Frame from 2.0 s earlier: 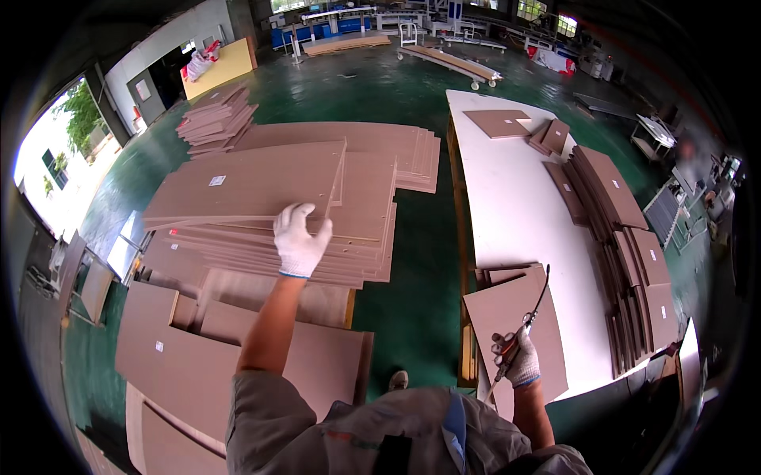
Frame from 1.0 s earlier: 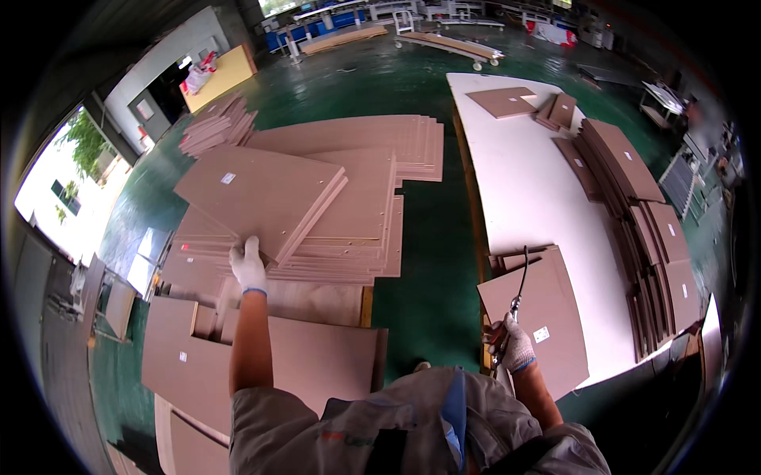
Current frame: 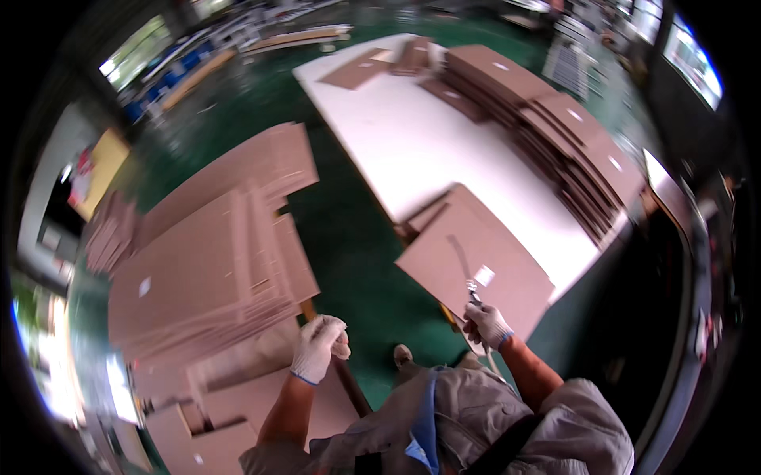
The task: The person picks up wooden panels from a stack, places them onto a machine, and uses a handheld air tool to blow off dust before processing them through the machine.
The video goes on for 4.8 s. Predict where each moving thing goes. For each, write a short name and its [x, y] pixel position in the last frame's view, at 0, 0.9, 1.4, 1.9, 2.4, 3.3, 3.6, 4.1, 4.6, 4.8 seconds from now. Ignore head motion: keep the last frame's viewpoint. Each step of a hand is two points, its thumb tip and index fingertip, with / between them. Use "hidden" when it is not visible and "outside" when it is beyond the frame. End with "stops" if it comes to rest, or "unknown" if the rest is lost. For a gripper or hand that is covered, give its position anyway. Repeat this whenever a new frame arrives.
air blow gun: [473, 294] [600, 407] [633, 343] [642, 274] [643, 244] [642, 241] [643, 233] [644, 215] stops
square brown panel with white label: [571, 119] [571, 119] [580, 121] [556, 123] [572, 156] [535, 199] stops
rectangular brown panel with white label: [476, 271] [476, 271] [476, 271] [476, 271] [476, 271] [476, 271] [476, 271] [476, 271] [455, 282] [457, 271]
left hand: [336, 322]/[342, 327] [694, 374]/[696, 362] [591, 161]/[585, 143] [548, 143]/[536, 134] [567, 193]/[559, 193] [525, 248]/[517, 250] [525, 272]/[511, 256] [514, 274]/[501, 259] [431, 305]/[404, 320] [433, 296]/[405, 310]
right hand: [468, 306]/[467, 320] [597, 405]/[587, 411] [627, 345]/[624, 350] [638, 280]/[638, 287] [639, 249]/[639, 256] [636, 245]/[636, 252] [638, 235]/[637, 243] [638, 218]/[637, 225] stops

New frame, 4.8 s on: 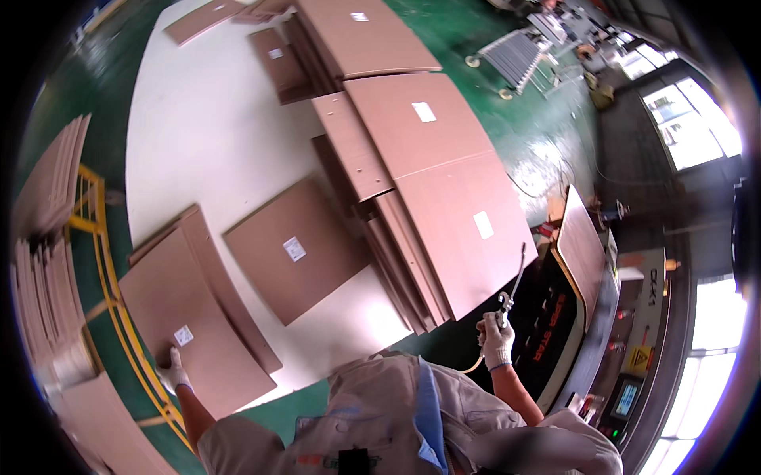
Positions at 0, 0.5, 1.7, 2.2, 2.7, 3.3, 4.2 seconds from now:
air blow gun: [503, 309] [508, 295] [533, 323] [541, 333] [540, 338] [486, 351] [481, 296]
square brown panel with white label: [468, 228] [468, 228] [489, 274] [493, 291] [490, 294] [498, 249] [457, 242]
square brown panel with white label: hidden hidden [550, 230] [550, 230] [510, 236] [478, 319] [301, 266]
rectangular brown panel with white label: [190, 327] [204, 346] stops
left hand: [173, 345]/[153, 353] [409, 206]/[397, 181] [438, 188]/[418, 142] [360, 174]/[363, 162] [387, 225]/[377, 197] [392, 354]/[395, 336] [273, 303]/[259, 300]
right hand: [489, 312]/[484, 321] [493, 300]/[489, 311] [515, 323]/[516, 327] [524, 334]/[524, 336] [524, 336]/[523, 334] [462, 358]/[467, 367] [462, 298]/[470, 308]

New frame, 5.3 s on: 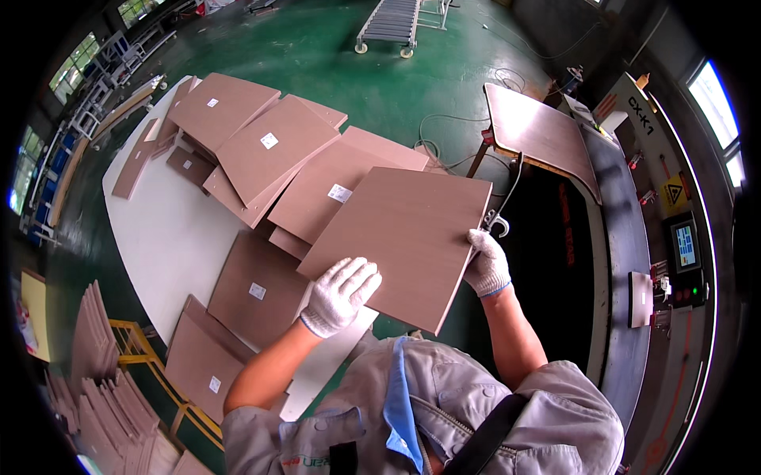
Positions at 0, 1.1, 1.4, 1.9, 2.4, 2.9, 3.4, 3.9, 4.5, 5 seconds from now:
air blow gun: [490, 226] [387, 232] [428, 234] [443, 276] [460, 284] [446, 268] [365, 239] [308, 273] [408, 165] [383, 265]
square brown panel with white label: [398, 243] [238, 313] [250, 305] [252, 297] [252, 297] [252, 297] [252, 297] [252, 297] hidden hidden
square brown panel with white label: [274, 145] [274, 145] [274, 145] [271, 145] [270, 152] [214, 183] [189, 297] [230, 326] [199, 292] [199, 292]
square brown panel with white label: [331, 190] [331, 190] [331, 190] [331, 190] [331, 190] [331, 190] [331, 190] [331, 190] [338, 200] [287, 273]
left hand: [366, 292]/[379, 277] [235, 362]/[232, 354] [235, 340]/[237, 335] [287, 191]/[251, 172] [277, 206]/[268, 193] [161, 224]/[160, 220] [171, 367]/[158, 355] [252, 397]/[245, 389] [320, 292]/[312, 288] [290, 325]/[291, 320]
right hand: [472, 233]/[460, 224] [374, 246]/[372, 246] [416, 251]/[412, 246] [432, 284]/[433, 282] [452, 291]/[450, 290] [436, 276]/[434, 277] [354, 249]/[351, 259] [303, 274]/[305, 279] [393, 184]/[404, 181] [381, 279]/[385, 266]

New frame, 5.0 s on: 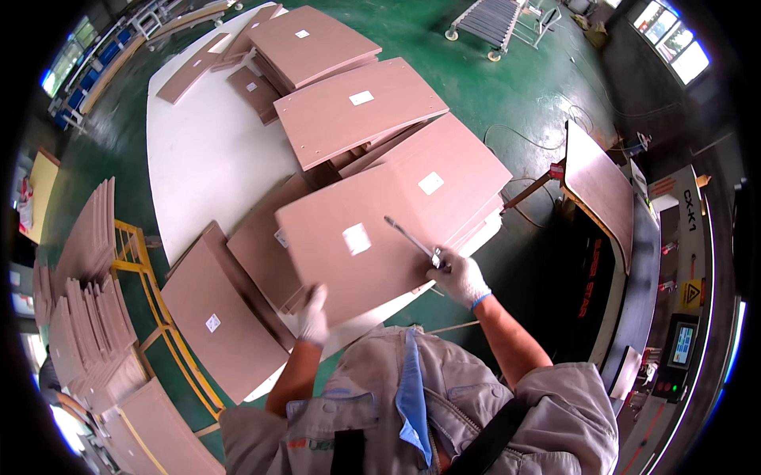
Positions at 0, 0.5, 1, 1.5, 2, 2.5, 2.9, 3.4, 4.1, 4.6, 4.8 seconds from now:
air blow gun: [438, 259] [470, 251] [458, 250] [384, 304] [392, 300] [429, 286] [468, 301] [487, 340] [576, 381] [598, 342] [601, 343]
square brown panel with white label: [359, 241] [273, 264] [235, 292] [235, 292] hidden hidden hidden hidden hidden hidden hidden
square brown panel with white label: [438, 178] [438, 178] [413, 195] [314, 290] [271, 264] [274, 260] [295, 235] [295, 235] [295, 235] hidden hidden
brown panel with red sticker: hidden hidden hidden [420, 191] [420, 191] [420, 191] [420, 191] [423, 190] [564, 212] [633, 249] [643, 256]
rectangular brown panel with white label: [216, 322] [216, 322] [216, 322] [216, 322] [226, 348] [217, 331] [217, 331] [217, 331] hidden hidden hidden
left hand: [320, 287]/[320, 281] [254, 305]/[253, 305] [374, 208]/[368, 215] [313, 362]/[311, 347] [259, 403]/[254, 397] [266, 288]/[244, 291] [305, 252]/[292, 248] [377, 235]/[366, 240] [528, 230]/[528, 227] [616, 245]/[612, 247] [626, 257]/[620, 259]
right hand: [432, 272]/[438, 260] [457, 251]/[457, 254] [448, 257]/[449, 256] [379, 320]/[374, 302] [389, 317]/[385, 302] [430, 291]/[428, 286] [451, 317]/[450, 319] [482, 351]/[481, 355] [571, 375]/[563, 379] [596, 339]/[589, 345] [599, 338]/[591, 342]

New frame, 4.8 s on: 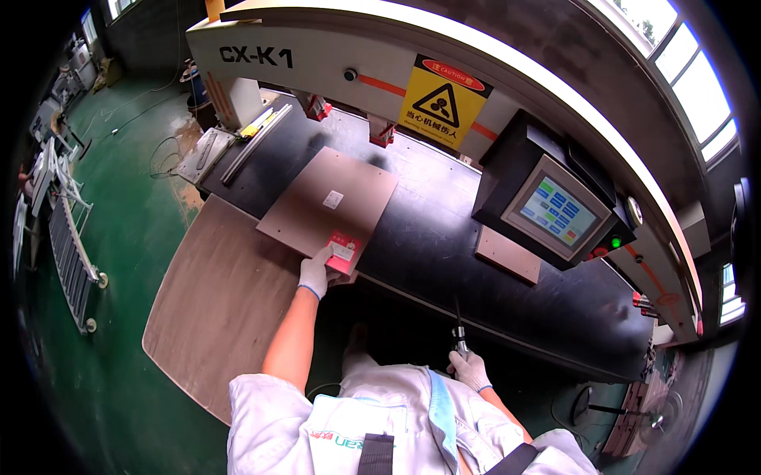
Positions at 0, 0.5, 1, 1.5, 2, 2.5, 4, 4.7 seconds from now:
air blow gun: [460, 341] [455, 330] [455, 337] [489, 346] [528, 316] [520, 355] [500, 385] [520, 397]
brown panel with red sticker: [329, 204] [337, 160] stops
small drilled brown panel: [508, 253] [508, 253] [508, 253] [508, 253] [508, 253] [514, 274] [513, 229] [506, 254]
left hand: [327, 252]/[329, 254] [351, 213]/[320, 207] [335, 202]/[310, 201] [329, 82]/[330, 80] [354, 120]/[353, 125] [448, 288]/[456, 263] [498, 252]/[497, 232] [491, 305]/[491, 288]
right hand: [451, 354]/[454, 363] [448, 341]/[450, 353] [448, 346]/[452, 355] [481, 353]/[480, 364] [522, 322]/[524, 327] [526, 366]/[527, 367] [502, 393]/[498, 404] [513, 409]/[514, 414]

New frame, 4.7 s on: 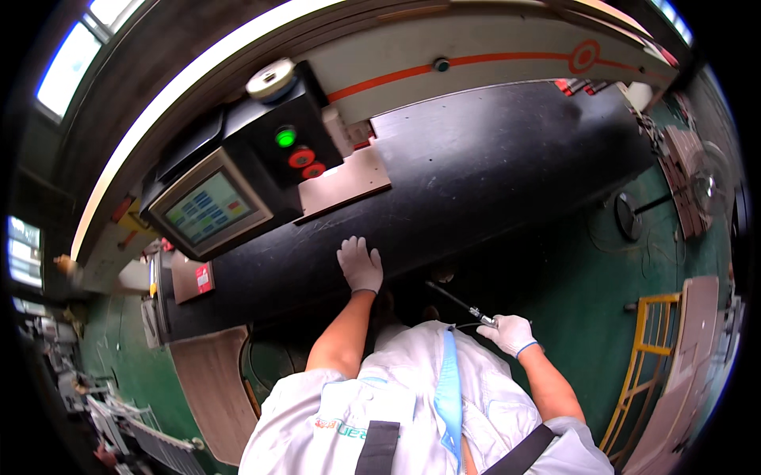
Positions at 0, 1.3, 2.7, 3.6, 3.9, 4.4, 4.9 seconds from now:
air blow gun: [483, 318] [336, 265] [338, 273] [317, 319] [329, 303] [314, 325] [344, 312]
left hand: [376, 252]/[362, 238] [117, 416]/[131, 430] [228, 285]/[214, 279] stops
right hand: [475, 340]/[492, 338] [334, 276]/[347, 284] [337, 285]/[352, 293] [314, 325]/[334, 318] [321, 313]/[341, 315] [309, 337]/[329, 328] [332, 325]/[352, 323]

